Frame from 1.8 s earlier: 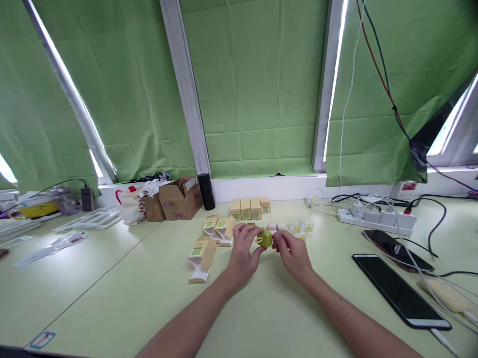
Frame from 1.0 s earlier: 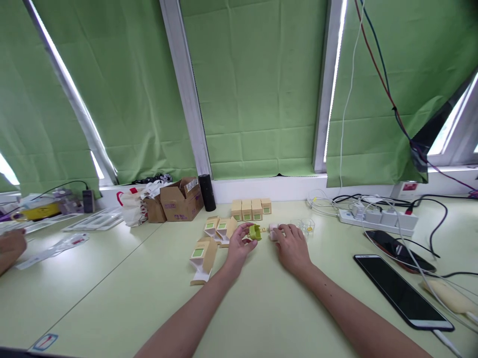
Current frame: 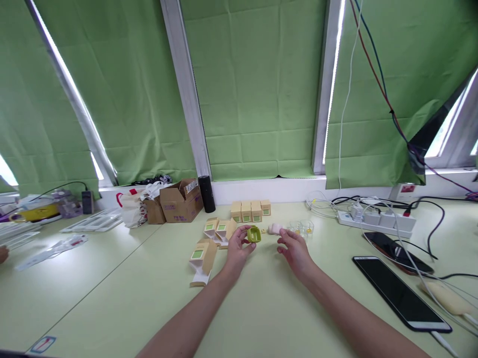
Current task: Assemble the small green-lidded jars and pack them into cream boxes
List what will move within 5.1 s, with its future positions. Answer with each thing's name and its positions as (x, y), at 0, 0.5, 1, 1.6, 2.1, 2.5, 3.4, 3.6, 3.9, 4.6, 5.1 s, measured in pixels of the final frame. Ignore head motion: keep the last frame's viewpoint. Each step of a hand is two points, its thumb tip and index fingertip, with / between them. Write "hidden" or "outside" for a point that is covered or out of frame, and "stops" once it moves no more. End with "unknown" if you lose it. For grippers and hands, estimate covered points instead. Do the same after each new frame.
green jar lid: (253, 235) (257, 237) (258, 238) (258, 238) (260, 239) (261, 240) stops
white cylindrical insert: (282, 231) (274, 234) (275, 237) (276, 240) (271, 238) stops
left hand: (258, 244)/(251, 229) (260, 246)/(254, 230) (261, 247)/(255, 231) (260, 247)/(255, 231) (260, 249)/(258, 231) (261, 252)/(261, 234) (265, 253)/(262, 235) (266, 253)/(263, 236) (267, 251)/(264, 234) (267, 248)/(265, 230) (267, 249)/(266, 231)
right hand: (279, 228)/(277, 232) (277, 236)/(275, 234) (276, 240)/(277, 234) (273, 238)/(274, 235) (272, 239)/(271, 234) (270, 240)/(269, 238) (271, 240)/(269, 240) (271, 239)/(268, 240) (271, 238)/(267, 234) (271, 237)/(269, 239) (271, 238)/(269, 241)

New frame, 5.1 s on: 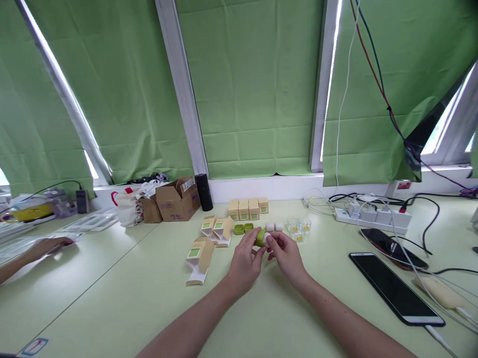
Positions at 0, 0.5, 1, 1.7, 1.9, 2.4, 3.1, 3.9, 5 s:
left hand: (263, 246)/(263, 229) (263, 243)/(261, 227) (265, 238)/(268, 233) (266, 238)/(268, 234) (265, 238)/(266, 233) (266, 237)/(267, 234) (263, 237)/(265, 231) (267, 240)/(268, 238) (264, 238)/(264, 232)
right hand: (268, 236)/(265, 239) (264, 239)/(264, 240) (267, 248)/(259, 236) stops

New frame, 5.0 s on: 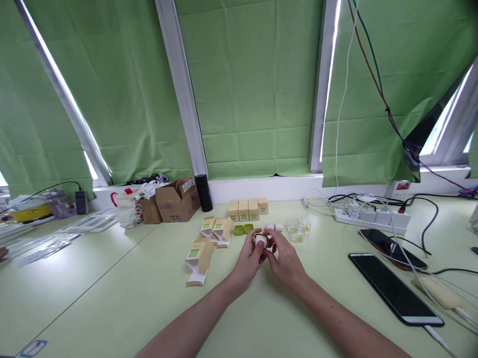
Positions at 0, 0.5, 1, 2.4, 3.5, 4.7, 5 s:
green jar lid: (259, 239) (263, 237) (265, 238) (253, 230) (247, 228) (253, 232) (254, 233)
white cylindrical insert: (261, 242) (267, 232) (269, 233) (256, 234) (252, 232) (258, 237) (259, 238)
small clear jar: (297, 236) (297, 236) (297, 236) (293, 238) (268, 237) (266, 242) (265, 243)
left hand: (263, 238)/(264, 232) (255, 235)/(257, 228) (258, 247)/(263, 231) (255, 232)/(252, 229) (249, 228)/(249, 229) (255, 232)/(255, 233) (256, 233)/(256, 233)
right hand: (268, 248)/(262, 233) (269, 239)/(268, 230) (271, 233)/(267, 234) (300, 241)/(294, 239) (273, 236)/(267, 236) (266, 245)/(266, 236) (265, 244)/(265, 235)

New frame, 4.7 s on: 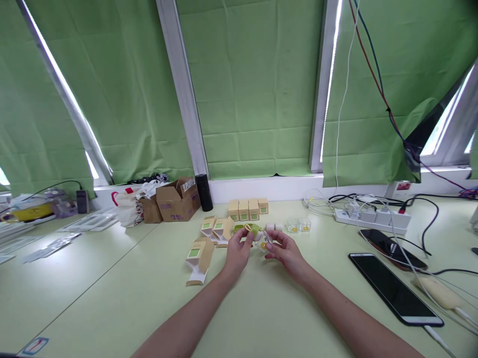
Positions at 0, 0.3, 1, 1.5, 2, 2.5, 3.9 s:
green jar lid: (253, 232) (254, 233) (257, 233) (258, 236) (261, 237) (264, 238) (269, 233)
left hand: (255, 231)/(255, 233) (256, 233)/(256, 233) (257, 234)/(256, 232) (259, 236)/(259, 234) (258, 235)/(257, 232) (262, 243)/(259, 232) (261, 242)/(260, 231)
right hand: (266, 244)/(266, 235) (265, 244)/(265, 235) (267, 247)/(266, 235) (266, 250)/(265, 235) (263, 250)/(264, 231) (267, 244)/(266, 231) (276, 235)/(273, 228)

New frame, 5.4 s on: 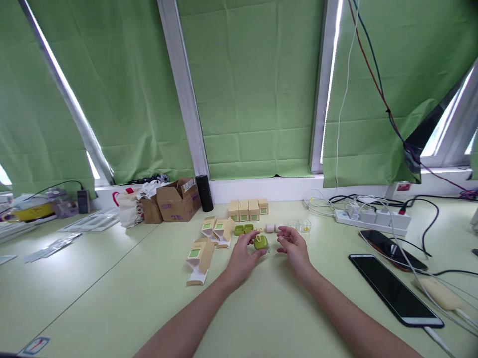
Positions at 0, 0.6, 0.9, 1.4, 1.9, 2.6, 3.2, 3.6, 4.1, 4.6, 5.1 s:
cream box with green label: (200, 258) (200, 258) (200, 258) (203, 259) (219, 249) (267, 228) (266, 230) (265, 235) (259, 235) (251, 239) (250, 219)
left hand: (263, 251)/(260, 232) (267, 258)/(265, 242) (248, 237)/(246, 226) (205, 249)/(200, 237) (215, 257)/(215, 235) (264, 237)/(269, 227) (258, 240)/(255, 220) (252, 245)/(257, 229) (249, 242)/(254, 239) (254, 240)/(247, 226) (250, 231)/(240, 215)
right hand: (278, 237)/(279, 229) (278, 237)/(279, 230) (280, 237)/(281, 229) (280, 236)/(281, 230) (280, 235)/(280, 229) (268, 235)/(266, 229) (270, 240)/(273, 232) (272, 247)/(268, 225) (276, 244)/(271, 229) stops

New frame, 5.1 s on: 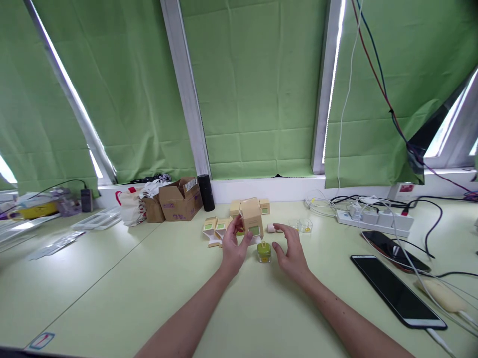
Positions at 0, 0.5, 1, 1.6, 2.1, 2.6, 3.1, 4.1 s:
cream box with green label: (252, 219) (258, 228) (261, 230) (261, 230) (263, 230) stops
left hand: (251, 231)/(241, 215) (252, 229)/(246, 221) (252, 232)/(250, 223) (259, 240)/(258, 225) (259, 238)/(259, 226) (261, 240)/(260, 228) (262, 241)/(261, 230) (272, 258)/(262, 222)

